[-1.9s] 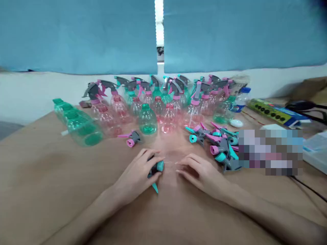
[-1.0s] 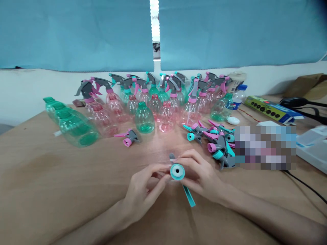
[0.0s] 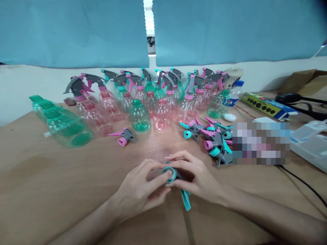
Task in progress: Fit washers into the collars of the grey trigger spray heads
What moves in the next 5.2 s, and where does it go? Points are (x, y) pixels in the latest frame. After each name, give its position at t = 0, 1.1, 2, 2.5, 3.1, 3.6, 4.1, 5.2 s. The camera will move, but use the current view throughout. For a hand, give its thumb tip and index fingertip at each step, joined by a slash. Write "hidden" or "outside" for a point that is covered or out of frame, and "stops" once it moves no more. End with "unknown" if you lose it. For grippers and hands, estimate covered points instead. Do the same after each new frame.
grey spray head with teal collar: (175, 178) (173, 186) (169, 174) (172, 169) (173, 167) (173, 168) (172, 171) (171, 169)
white washer: (170, 174) (164, 180) (166, 179) (171, 172) (168, 172) (171, 173) (171, 177) hidden
left hand: (163, 184)/(173, 175) (164, 189)/(165, 184) (173, 186)/(165, 173) (166, 179)/(172, 172) (166, 178)/(168, 171) (166, 182)/(175, 173) (163, 179)/(171, 177) (161, 176)/(167, 178)
right hand: (170, 184)/(165, 169) (184, 157)/(175, 162) (169, 185)/(163, 167) (175, 177)/(166, 166) (172, 175)/(170, 172) (173, 175)/(170, 172) (170, 179)/(167, 174) (168, 182)/(166, 172)

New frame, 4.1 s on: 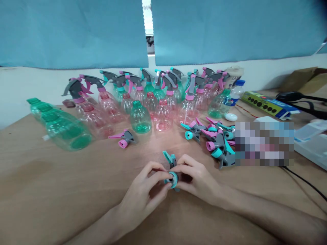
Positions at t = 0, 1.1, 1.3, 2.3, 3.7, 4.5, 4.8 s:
left hand: (165, 183)/(173, 180) (163, 179)/(169, 181) (164, 181)/(169, 185) (161, 177)/(165, 185) (159, 190)/(170, 177) (171, 204)/(177, 189) (168, 198)/(176, 184)
right hand: (172, 182)/(169, 176) (170, 185)/(167, 175) (170, 185)/(165, 176) (171, 186)/(167, 175) stops

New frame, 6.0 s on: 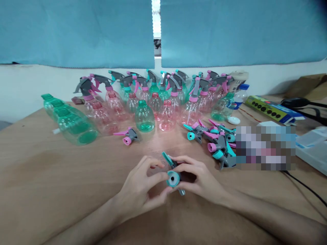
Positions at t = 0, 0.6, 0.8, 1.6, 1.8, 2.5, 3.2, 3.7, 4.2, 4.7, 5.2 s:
grey spray head with teal collar: (174, 175) (174, 176) (174, 174) (174, 174) (176, 170) (208, 131) (212, 136) stops
grey spray head with pink collar: (129, 136) (129, 136) (129, 136) (129, 136) (129, 136) (129, 137) (173, 169) (171, 166) (174, 167) (175, 168) (174, 164)
white washer: (173, 179) (173, 181) (173, 178) (174, 178) (175, 173) (201, 133) hidden hidden hidden hidden hidden
white washer: hidden hidden hidden hidden hidden hidden (168, 169) (171, 167) (175, 170) (175, 172) (173, 170)
left hand: (166, 185)/(171, 179) (169, 195)/(178, 187) (167, 186)/(175, 178) (171, 195)/(176, 184) (165, 186)/(174, 172) (131, 143)/(126, 138) (170, 176)/(166, 163) (166, 172)/(168, 162) (169, 181)/(175, 172) (169, 181)/(177, 170) (167, 176)/(174, 168)
right hand: (173, 188)/(170, 177) (174, 187)/(170, 178) (174, 185)/(171, 176) (174, 184)/(171, 176) (176, 180)/(173, 172) (202, 137)/(204, 130) (174, 190)/(171, 165) (174, 179)/(168, 159) (173, 176)/(172, 167) (173, 177)/(172, 168) (172, 176)/(167, 164)

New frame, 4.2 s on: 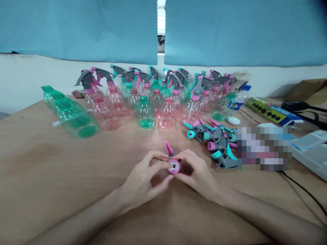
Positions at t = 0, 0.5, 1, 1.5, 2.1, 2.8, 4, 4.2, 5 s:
left hand: (168, 177)/(174, 168) (168, 177)/(176, 166) (166, 172)/(174, 164) (166, 167)/(171, 167) (168, 168)/(167, 177) (160, 158)/(164, 157) (167, 168)/(169, 166) (166, 167)/(168, 167) (173, 185)/(177, 175)

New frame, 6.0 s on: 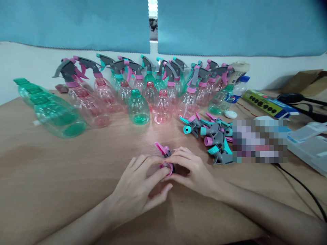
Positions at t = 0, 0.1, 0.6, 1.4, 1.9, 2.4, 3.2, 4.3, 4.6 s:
grey spray head with pink collar: (169, 163) (168, 163) (168, 163) (168, 163) (167, 162) (203, 126) (210, 121) stops
grey spray head with teal collar: (222, 156) (222, 156) (222, 156) (222, 156) (222, 156) (222, 156) (230, 154) (196, 153) (176, 154)
white washer: hidden hidden (168, 168) (168, 167) (166, 167) (201, 126) (209, 119) stops
white washer: hidden hidden hidden hidden hidden hidden hidden (191, 154) (175, 155)
left hand: (167, 182)/(170, 173) (166, 181)/(169, 171) (167, 184)/(171, 171) (165, 181)/(171, 170) (161, 177)/(168, 165) (154, 166)/(157, 160) (156, 162)/(157, 156) (163, 159)/(166, 158) (165, 163)/(168, 157)
right hand: (165, 177)/(163, 164) (165, 178)/(162, 164) (165, 178)/(163, 163) (165, 177)/(164, 163) (165, 175)/(162, 162) (198, 134)/(197, 120) (222, 149)/(223, 144) (188, 164)/(191, 154) (175, 162)/(171, 151)

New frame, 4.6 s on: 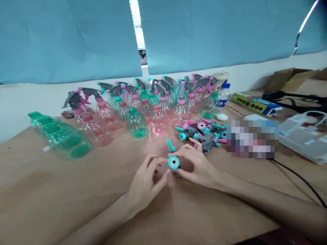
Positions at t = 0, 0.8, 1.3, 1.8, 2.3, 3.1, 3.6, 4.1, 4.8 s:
white washer: (174, 162) (174, 166) (173, 165) (173, 168) (172, 170) (170, 173) (167, 164) (166, 162) (171, 169)
left hand: (166, 171)/(168, 164) (167, 171)/(174, 165) (167, 171)/(174, 166) (166, 168)/(172, 168) (168, 171)/(174, 171) (165, 172)/(167, 177) (165, 166)/(165, 169) (161, 161)/(167, 164) (168, 170)/(168, 175)
right hand: (175, 169)/(170, 159) (173, 173)/(168, 161) (172, 173)/(169, 161) (172, 178)/(169, 165) (172, 175)/(168, 163) (173, 173)/(168, 160) (171, 175)/(168, 160) stops

